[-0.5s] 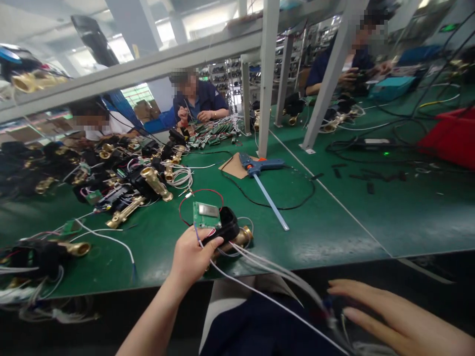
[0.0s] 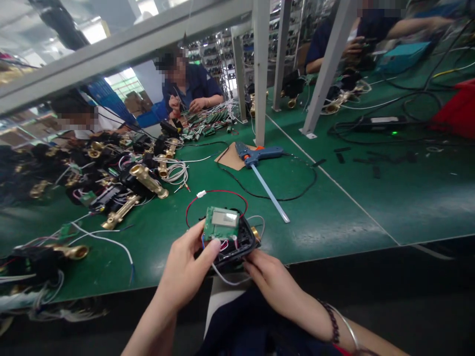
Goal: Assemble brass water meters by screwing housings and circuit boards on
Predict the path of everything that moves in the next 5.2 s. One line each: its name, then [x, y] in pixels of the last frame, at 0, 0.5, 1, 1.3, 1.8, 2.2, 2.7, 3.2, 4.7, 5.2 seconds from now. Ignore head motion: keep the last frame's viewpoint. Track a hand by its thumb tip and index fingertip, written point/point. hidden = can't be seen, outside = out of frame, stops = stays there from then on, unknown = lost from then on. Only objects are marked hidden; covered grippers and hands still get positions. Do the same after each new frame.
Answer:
brass water meter with black housing and grey cables: [234, 245] [237, 245] [231, 245] [233, 243] [232, 241] [232, 241] [232, 241] [235, 241] [292, 253] [260, 240]
green circuit board with display: [222, 223] [223, 230] [218, 238] [203, 231] [171, 219] [171, 218] [173, 221] [174, 219] hidden hidden
left hand: [222, 239]/[224, 223] [224, 231]/[230, 234] [211, 242]/[220, 235] [196, 233]/[198, 221] [165, 223]/[170, 222] [158, 222]/[167, 217] [160, 223]/[170, 221] [165, 218]/[174, 219] [248, 262]/[270, 247] [223, 204]/[228, 206]
right hand: [244, 264]/[235, 267] [249, 259]/[247, 267] [240, 247]/[242, 262] [252, 258]/[247, 264] [270, 252]/[265, 253] [270, 227]/[269, 234] [257, 256]/[263, 268] [239, 257]/[239, 266] [302, 229]/[301, 233] unknown

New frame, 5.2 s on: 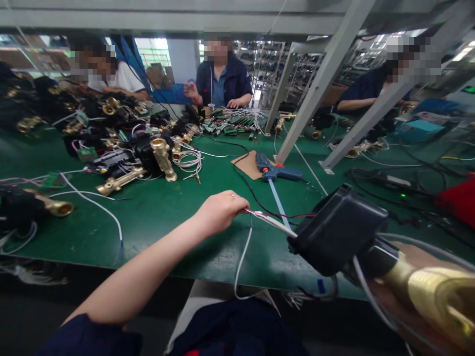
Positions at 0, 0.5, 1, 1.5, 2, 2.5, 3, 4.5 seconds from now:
brass water meter with black housing and grey cables: [308, 263] [277, 243] [226, 243] [234, 252] [230, 238] [241, 241] stops
green circuit board with display: hidden [233, 197] [227, 197] [238, 207] stops
left hand: [242, 207]/[246, 211] [228, 197]/[234, 200] [223, 197]/[230, 198] [234, 208]/[241, 209] [232, 213]/[244, 212] [210, 260]/[205, 238] [231, 282]/[224, 230] [238, 269]/[221, 228]

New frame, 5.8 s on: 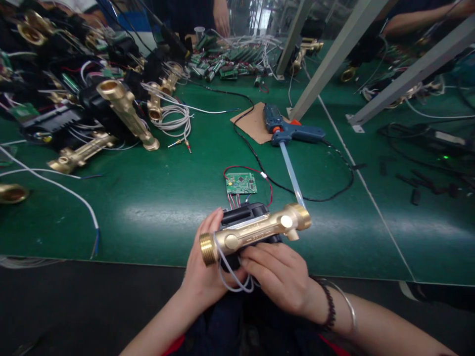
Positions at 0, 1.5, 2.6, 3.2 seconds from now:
brass water meter with black housing and grey cables: [251, 234] [252, 236] [238, 227] [249, 230]
small black plastic clip: hidden hidden [372, 195] [274, 266]
left hand: [241, 259]/[222, 213] [249, 262]/[222, 212] [241, 238]/[217, 199] [243, 251]/[224, 213]
right hand: [258, 269]/[243, 265] [263, 275]/[251, 273] [375, 207]/[370, 194] [287, 273]/[279, 268]

